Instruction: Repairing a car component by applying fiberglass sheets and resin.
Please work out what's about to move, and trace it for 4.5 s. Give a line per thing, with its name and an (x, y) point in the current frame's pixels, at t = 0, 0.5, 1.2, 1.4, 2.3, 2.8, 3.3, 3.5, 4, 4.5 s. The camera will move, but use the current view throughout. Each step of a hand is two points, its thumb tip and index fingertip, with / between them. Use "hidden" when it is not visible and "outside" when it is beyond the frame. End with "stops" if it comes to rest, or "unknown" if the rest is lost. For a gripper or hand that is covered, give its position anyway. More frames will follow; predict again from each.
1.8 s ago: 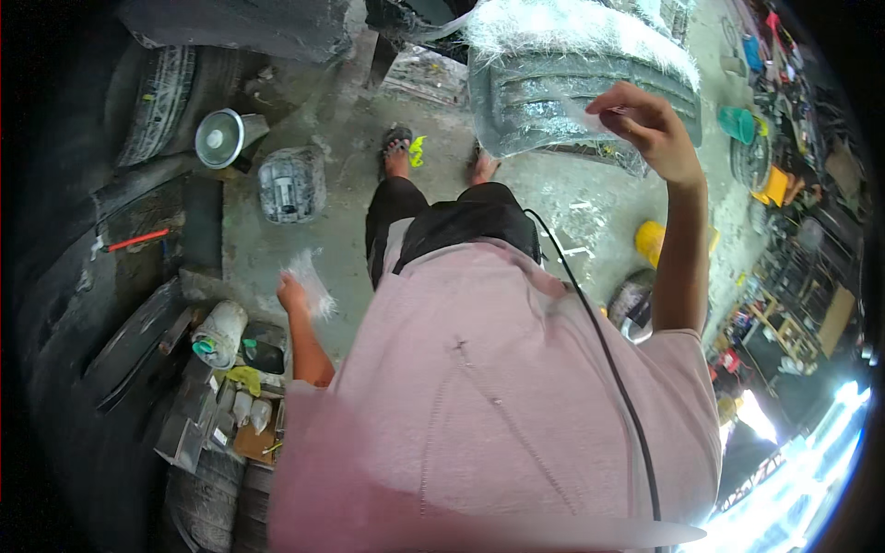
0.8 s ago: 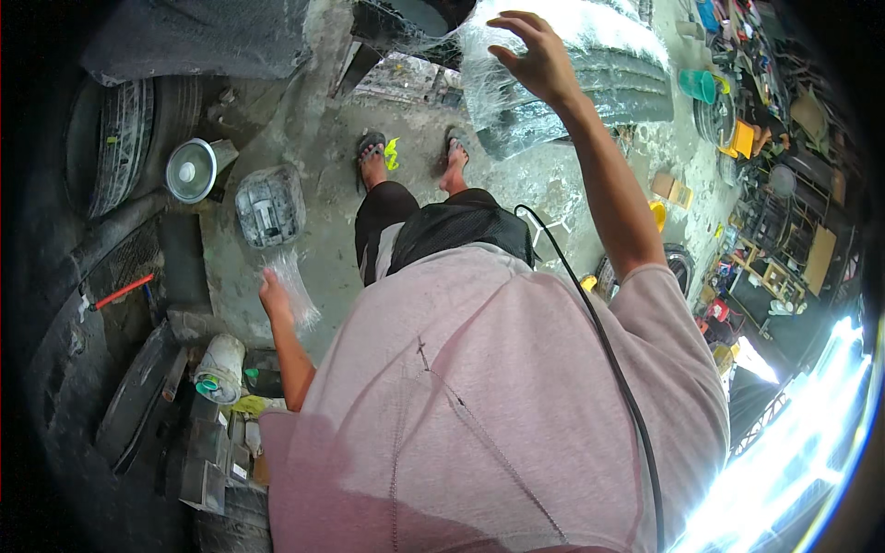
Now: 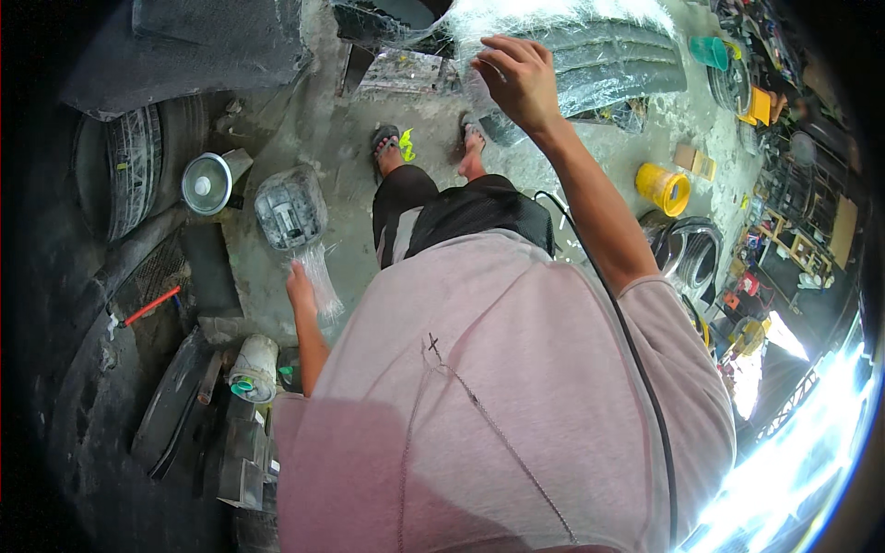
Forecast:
white fiberglass mat piece: (318, 281) (314, 275) (436, 79) (468, 77) (682, 126) (665, 95) outside (239, 105) (266, 204) (289, 261)
thin fiberglass mat patch: (478, 76) (473, 56) hidden hidden (478, 70) stops
small fiberglass tuft: hidden hidden hidden hidden hidden hidden hidden (680, 138) (557, 172) (506, 113)
left hand: (293, 261)/(305, 265) (290, 253)/(301, 259) (423, 64)/(414, 66) (439, 47)/(440, 48) outside (662, 82)/(651, 61) outside (206, 129)/(205, 126) (342, 334)/(337, 332) (273, 263)/(284, 264)
right hand: (474, 67)/(477, 55) (458, 63)/(462, 27) (471, 67)/(462, 59) (517, 55)/(506, 50) (707, 146)/(702, 138) (713, 106)/(703, 78) (693, 73)/(673, 68) (665, 107)/(646, 104) (551, 159)/(548, 154) (485, 110)/(498, 112)

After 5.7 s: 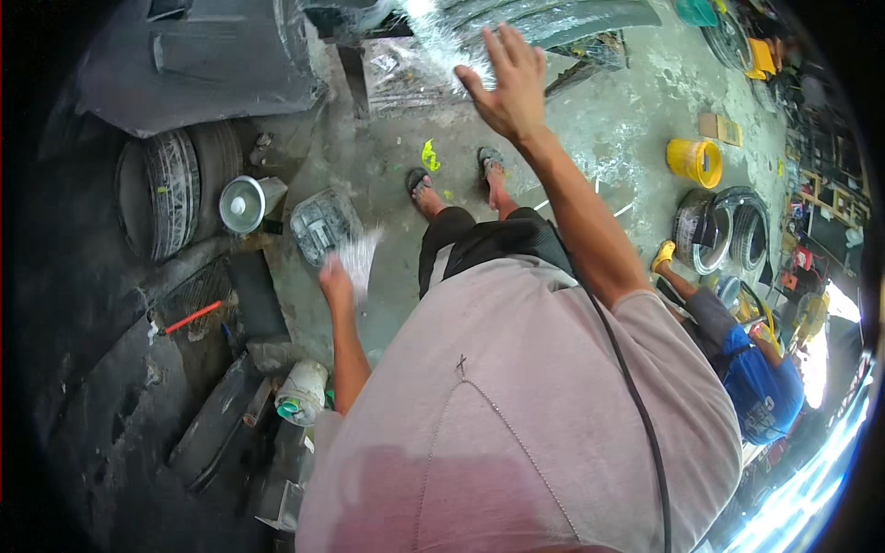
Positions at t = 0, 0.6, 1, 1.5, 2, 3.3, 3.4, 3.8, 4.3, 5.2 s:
white fiberglass mat piece: (358, 263) (423, 118) (422, 104) (303, 259) (363, 306) (418, 89) (441, 90) (500, 86) (544, 31) (275, 69)
small fiberglass tuft: hidden hidden hidden (532, 103) (477, 72) hidden hidden hidden hidden hidden
left hand: (337, 257)/(342, 262) (422, 96)/(426, 79) (413, 94)/(413, 97) (283, 244)/(293, 248) (343, 284)/(353, 291) (413, 61)/(416, 78) (428, 59)/(436, 72) (504, 73)/(496, 87) (546, 14)/(526, 35) (247, 42)/(261, 53)
right hand: (452, 77)/(481, 32) (440, 111)/(450, 111) (454, 123)/(444, 116) (547, 107)/(543, 97) (494, 70)/(489, 61) (487, 98)/(486, 76) (492, 109)/(488, 96) (528, 103)/(523, 104) (573, 69)/(574, 59) (620, 27)/(613, 21)

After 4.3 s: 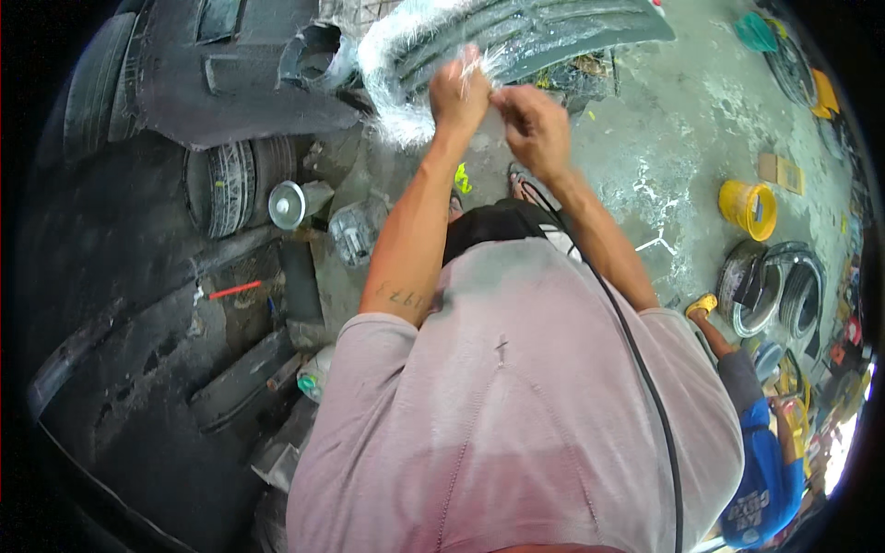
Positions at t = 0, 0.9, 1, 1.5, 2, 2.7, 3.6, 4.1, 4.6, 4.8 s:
white fiberglass mat piece: (477, 72) (265, 130) (257, 206) (409, 380) (382, 339) (357, 171) (485, 90) (460, 96) (454, 94) (466, 89)
small fiberglass tuft: hidden (555, 60) (529, 79) (446, 103) (433, 113) (435, 111) hidden hidden hidden hidden
left hand: (477, 52)/(472, 76) (234, 119)/(251, 121) (235, 194)/(254, 192) (390, 369)/(401, 380) (359, 326)/(370, 331) (324, 146)/(346, 160) (470, 85)/(469, 82) (375, 126)/(372, 128) (487, 145)/(479, 108) (480, 142)/(461, 98)
right hand: (501, 111)/(498, 100) (560, 50)/(559, 43) (539, 68)/(535, 64) (451, 99)/(463, 80) (452, 116)/(448, 108) (469, 105)/(461, 94) (519, 86)/(516, 79) (487, 76)/(482, 73) (494, 76)/(489, 52) (490, 103)/(475, 83)

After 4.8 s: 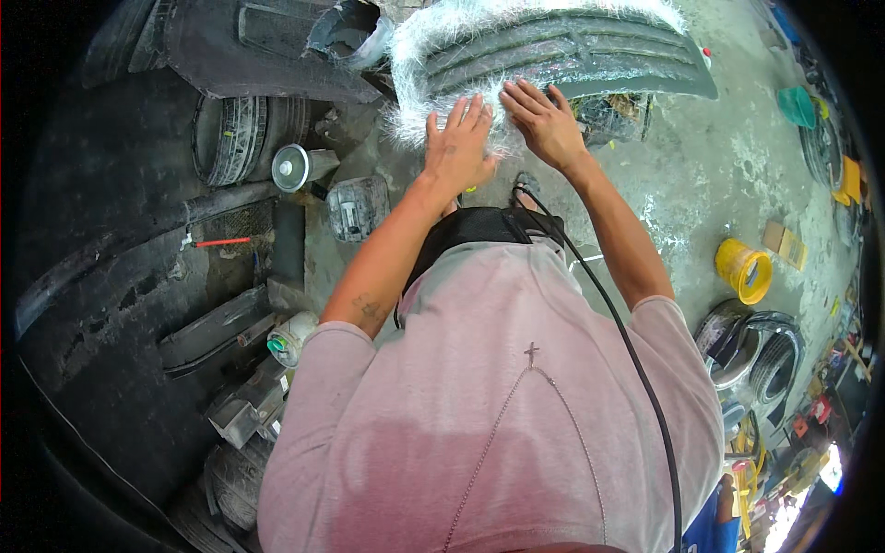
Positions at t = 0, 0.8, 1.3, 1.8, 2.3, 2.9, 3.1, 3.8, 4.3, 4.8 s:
left hand: (494, 155)/(486, 108) (302, 334)/(304, 338) (327, 187)/(334, 193) (464, 93)/(485, 73) (347, 67)/(351, 73) outside outside unknown
right hand: (514, 118)/(504, 96) (632, 117)/(643, 102) (492, 144)/(496, 102) (488, 108)/(482, 92) (708, 339)/(699, 341) (734, 305)/(737, 298) (739, 333)/(740, 330) unknown

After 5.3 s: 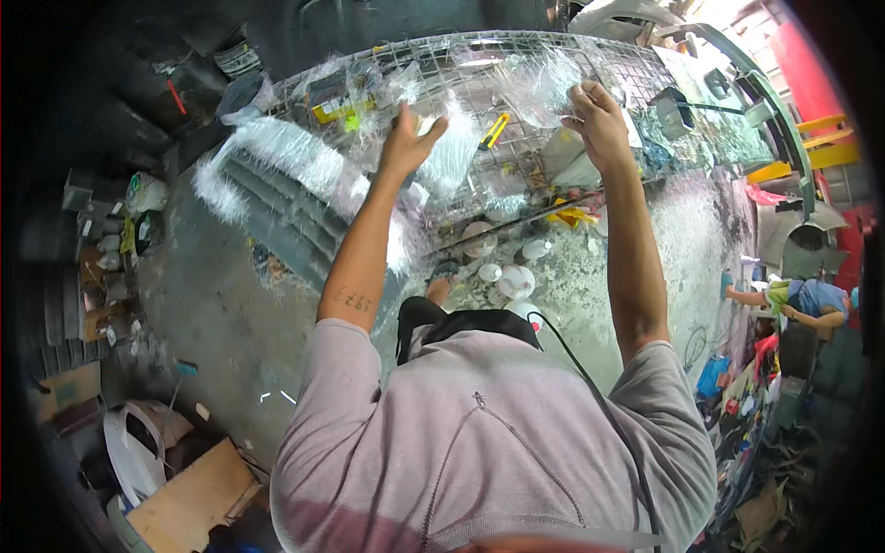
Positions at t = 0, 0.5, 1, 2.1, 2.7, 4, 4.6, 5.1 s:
torn fiberglass strip: (542, 86) (491, 212) (435, 296) (396, 275) (391, 285) (391, 285) (391, 285) hidden
wispy fiberglass scrap: hidden hidden hidden hidden hidden (506, 187) (501, 199) (426, 214)
left hand: (443, 117)/(408, 91) (471, 190)/(460, 186) (260, 346)/(269, 350) (275, 426)/(281, 431) (380, 301)/(375, 295) (369, 340)/(364, 320) (327, 408)/(320, 406) (430, 236)/(430, 232)
right hand: (576, 87)/(570, 88) (508, 172)/(504, 170) (445, 278)/(445, 281) (393, 278)/(402, 265) (396, 285)/(397, 276) (511, 176)/(515, 158) (501, 192)/(504, 175) (438, 195)/(453, 202)

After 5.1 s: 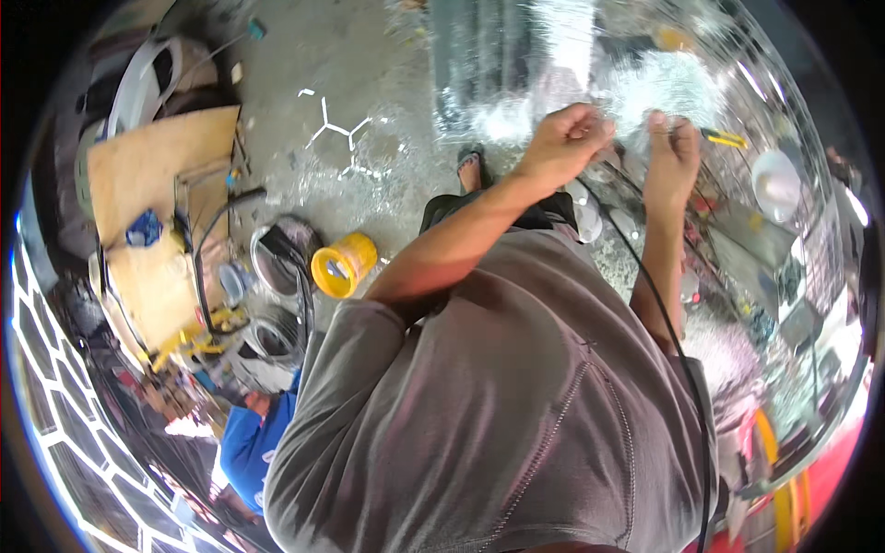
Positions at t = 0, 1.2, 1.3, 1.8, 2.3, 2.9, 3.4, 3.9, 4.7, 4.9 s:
wispy fiberglass scrap: (625, 111) (397, 69) (398, 84) (302, 65) (473, 121) (481, 109) (479, 119) (477, 116) (469, 117) (469, 117)
left hand: (609, 130)/(608, 125) (392, 83)/(400, 84) (377, 81)/(384, 83) (284, 80)/(290, 79) (450, 98)/(449, 105) (482, 111)/(462, 122) (452, 139)/(414, 119) (457, 130)/(450, 124) (453, 150)/(416, 119) (498, 156)/(476, 113)
right hand: (655, 115)/(657, 136) (385, 59)/(398, 57) (366, 60)/(377, 57) outside (676, 284)/(671, 292) (637, 361)/(634, 369) (679, 333)/(678, 339) (669, 334)/(667, 339) (662, 332)/(660, 337) (665, 328)/(661, 335)

